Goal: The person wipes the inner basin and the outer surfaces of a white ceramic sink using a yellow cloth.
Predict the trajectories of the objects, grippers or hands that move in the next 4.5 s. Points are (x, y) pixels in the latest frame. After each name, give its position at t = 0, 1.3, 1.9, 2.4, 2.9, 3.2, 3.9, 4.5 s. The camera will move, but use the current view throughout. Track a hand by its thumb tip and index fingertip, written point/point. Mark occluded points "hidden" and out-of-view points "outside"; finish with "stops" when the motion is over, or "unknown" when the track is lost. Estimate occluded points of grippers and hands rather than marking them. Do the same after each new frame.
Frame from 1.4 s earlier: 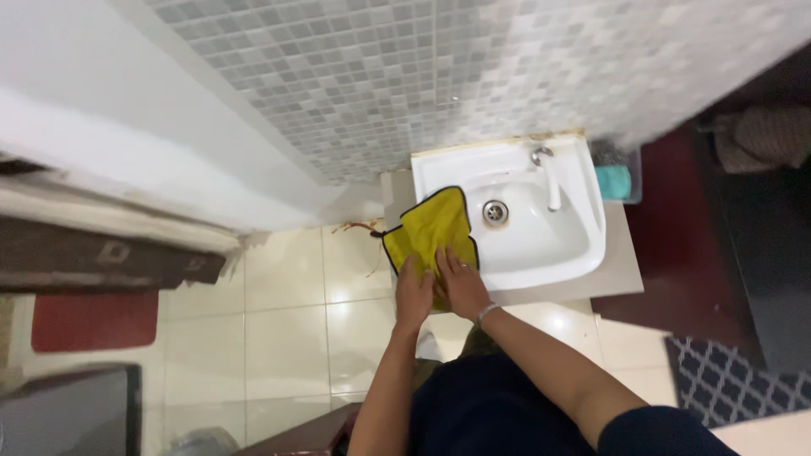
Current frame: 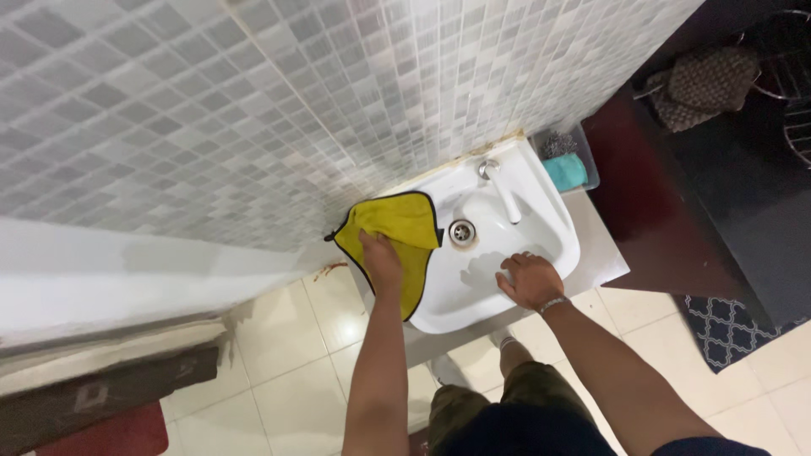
yellow cloth with black trim: (395, 241) (435, 246) (442, 223) (440, 295) (433, 232) (448, 212) (431, 280) (475, 250)
left hand: (381, 233)/(364, 228) (435, 229)/(441, 197) (453, 211)/(470, 186) (446, 304)/(431, 275) (438, 210)/(449, 178) (465, 195)/(483, 171) (445, 276)/(430, 252) (503, 233)/(481, 221)
right hand: (499, 276)/(505, 268) (539, 257)/(545, 262) (540, 251)/(547, 259) (539, 261)/(547, 267) (542, 249)/(550, 258) (542, 246)/(549, 253) (542, 254)/(549, 261) (538, 249)/(547, 256)

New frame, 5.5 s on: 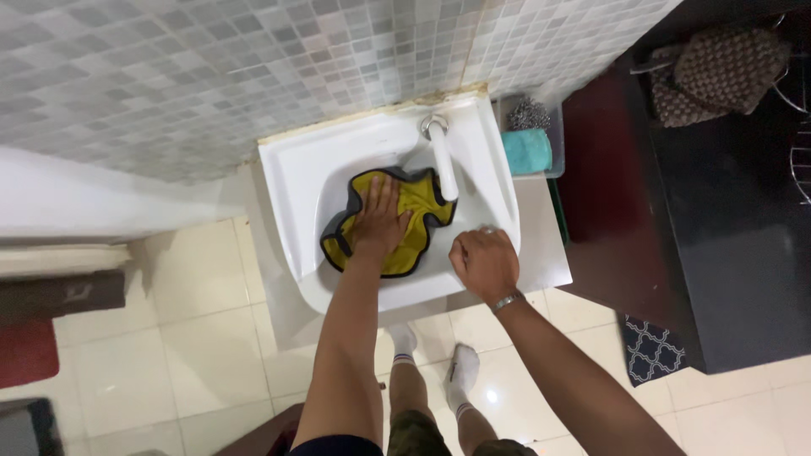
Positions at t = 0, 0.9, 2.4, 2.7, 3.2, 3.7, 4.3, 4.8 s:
yellow cloth with black trim: (390, 220) (386, 285) (292, 190) (307, 232) (421, 266) (474, 237) (474, 176) (471, 155)
left hand: (410, 212)/(393, 180) (417, 294)/(397, 275) (268, 181)/(261, 141) (292, 239)/(275, 202) (453, 278)/(443, 269) (471, 226)/(486, 223) (447, 264)/(444, 253) (445, 254)/(445, 246)
right hand: (456, 242)/(463, 253) (429, 297)/(438, 284) (383, 265)/(386, 249) (399, 252)/(401, 229) (461, 285)/(451, 257) (491, 260)/(487, 230) (467, 174)/(473, 132) (465, 162)/(473, 120)

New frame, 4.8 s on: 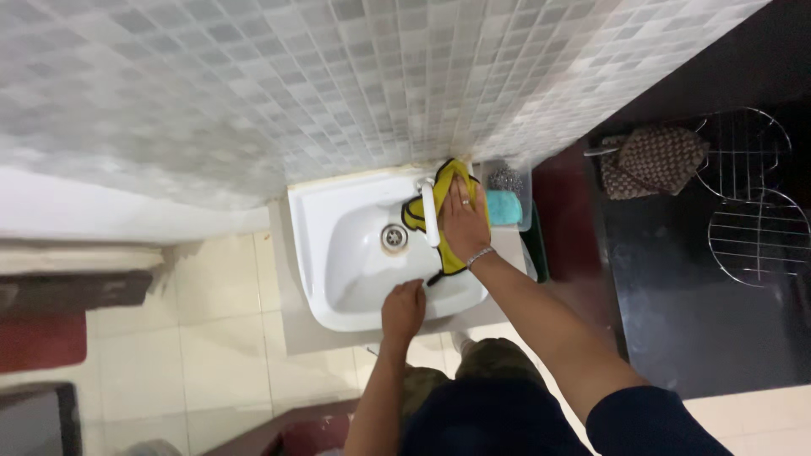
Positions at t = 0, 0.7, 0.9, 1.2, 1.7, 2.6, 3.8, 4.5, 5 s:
yellow cloth with black trim: (449, 213) (392, 306) (346, 307) (316, 286) (312, 212) (389, 301) (366, 279) (445, 270) (460, 218)
left hand: (420, 288)/(420, 282) (343, 357)/(350, 345) (288, 361)/(296, 349) (255, 351)/(262, 338) (273, 311)/(280, 301) (292, 326)/(301, 319) (320, 348)/(325, 336) (349, 304)/(358, 296) (375, 279)/(381, 269)
right hand: (444, 217)/(453, 186) (377, 332)/(386, 310) (331, 340)/(337, 308) (289, 319)/(301, 279) (280, 235)/(294, 196) (365, 313)/(378, 302) (340, 307)/(343, 287) (429, 286)/(459, 258) (454, 220)/(454, 184)

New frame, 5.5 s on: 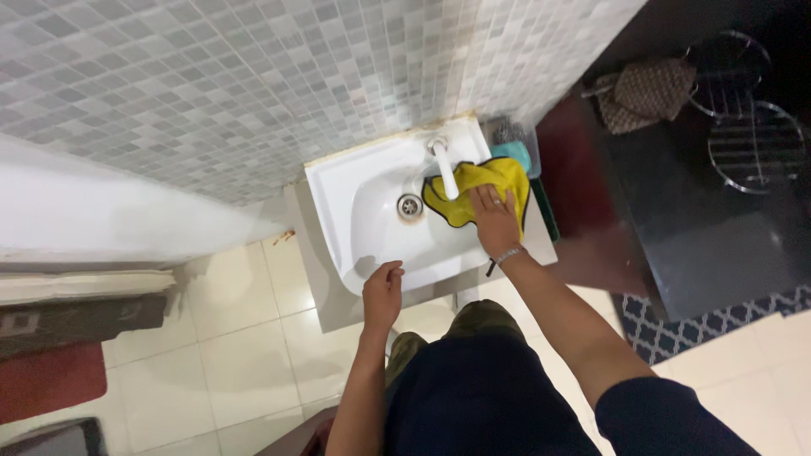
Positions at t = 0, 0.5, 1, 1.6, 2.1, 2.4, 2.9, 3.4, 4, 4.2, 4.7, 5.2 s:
yellow cloth with black trim: (482, 193) (469, 201) (482, 144) (471, 168) (447, 181) (444, 176) (449, 171) (456, 157) (438, 243) (397, 270) (389, 279) (377, 254)
left hand: (395, 272)/(399, 263) (381, 278)/(385, 268) (398, 248)/(400, 239) (425, 241)/(427, 231) (364, 267)/(368, 258) (363, 261)/(368, 252) (425, 218)/(427, 209) (434, 225)/(435, 216) (420, 274)/(414, 257) (394, 293)/(380, 275) (389, 263)/(381, 270) (324, 239)/(319, 241)
right hand: (483, 213)/(474, 188) (477, 219)/(476, 191) (497, 125)/(492, 121) (445, 159)/(451, 153) (444, 190)/(457, 174) (438, 182)/(452, 177) (444, 145)/(444, 163) (470, 134)/(456, 154) (430, 267)/(432, 255) (402, 296)/(400, 287) (409, 276)/(398, 260) (406, 223)/(402, 217)

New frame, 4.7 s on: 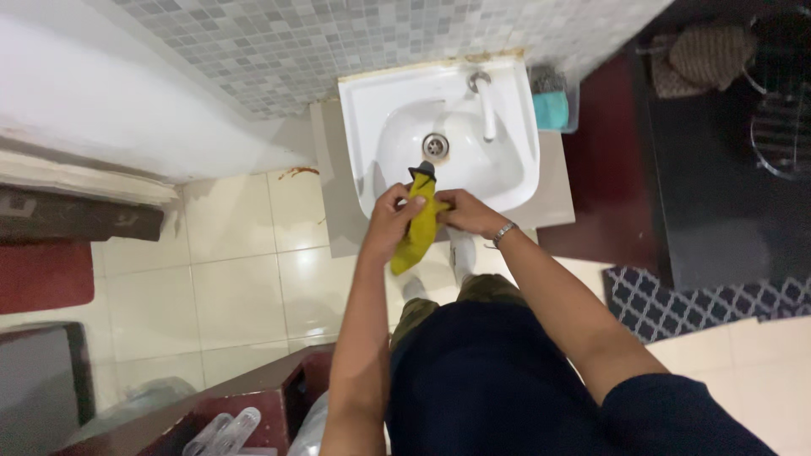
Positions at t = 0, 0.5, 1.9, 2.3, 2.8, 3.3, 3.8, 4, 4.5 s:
yellow cloth with black trim: (418, 219) (409, 192) (381, 145) (388, 130) (374, 74) (363, 132) (457, 152) (467, 148) (406, 144)
left hand: (421, 201)/(412, 208) (358, 167)/(352, 169) (372, 176)/(345, 140) (383, 157)/(390, 142) (357, 94)/(378, 71) (360, 166)/(365, 162) (469, 182)/(481, 166) (480, 180)/(494, 163) (378, 198)/(384, 191)
right hand: (438, 219)/(428, 202) (442, 165)/(438, 159) (418, 188)/(428, 173) (386, 176)/(398, 156) (385, 171)/(397, 159) (392, 180)/(402, 169) (470, 182)/(485, 162) (466, 186)/(483, 160) (392, 157)/(405, 145)

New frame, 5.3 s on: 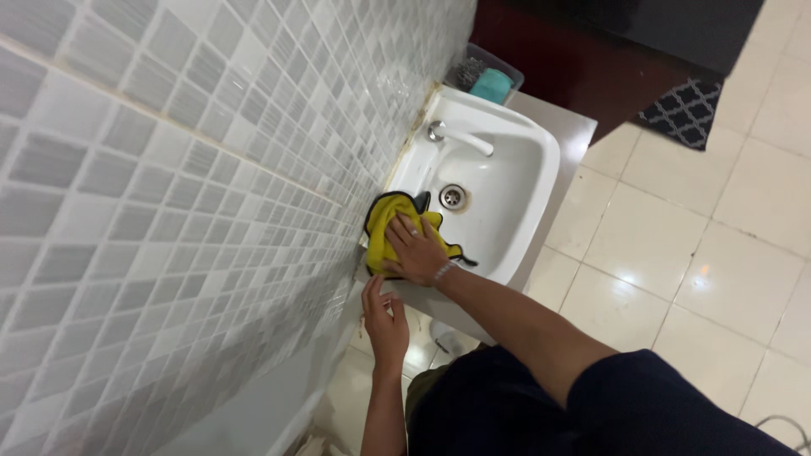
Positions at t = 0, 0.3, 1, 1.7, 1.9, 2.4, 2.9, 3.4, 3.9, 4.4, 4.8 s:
yellow cloth with black trim: (404, 234) (398, 207) (445, 243) (528, 169) (534, 143) (524, 173) (524, 193) (536, 142) (503, 230) (475, 185) (464, 203)
left hand: (395, 299)/(382, 278) (399, 281)/(386, 262) (422, 300)/(414, 280) (451, 235)/(449, 224) (448, 234)/(446, 225) (443, 242)/(428, 225) (435, 231)/(418, 207) (433, 226)/(420, 204) (418, 234)/(412, 215) (419, 229)/(416, 207) (423, 222)/(419, 200)
right hand: (385, 264)/(389, 228) (387, 212)/(400, 183) (446, 262)/(451, 240) (523, 175)/(540, 138) (525, 139)/(544, 99) (519, 189)/(554, 158) (514, 208)/(551, 181) (531, 148)/(551, 114) (493, 260)/(503, 232) (451, 200)/(459, 165) (451, 231)/(446, 214)

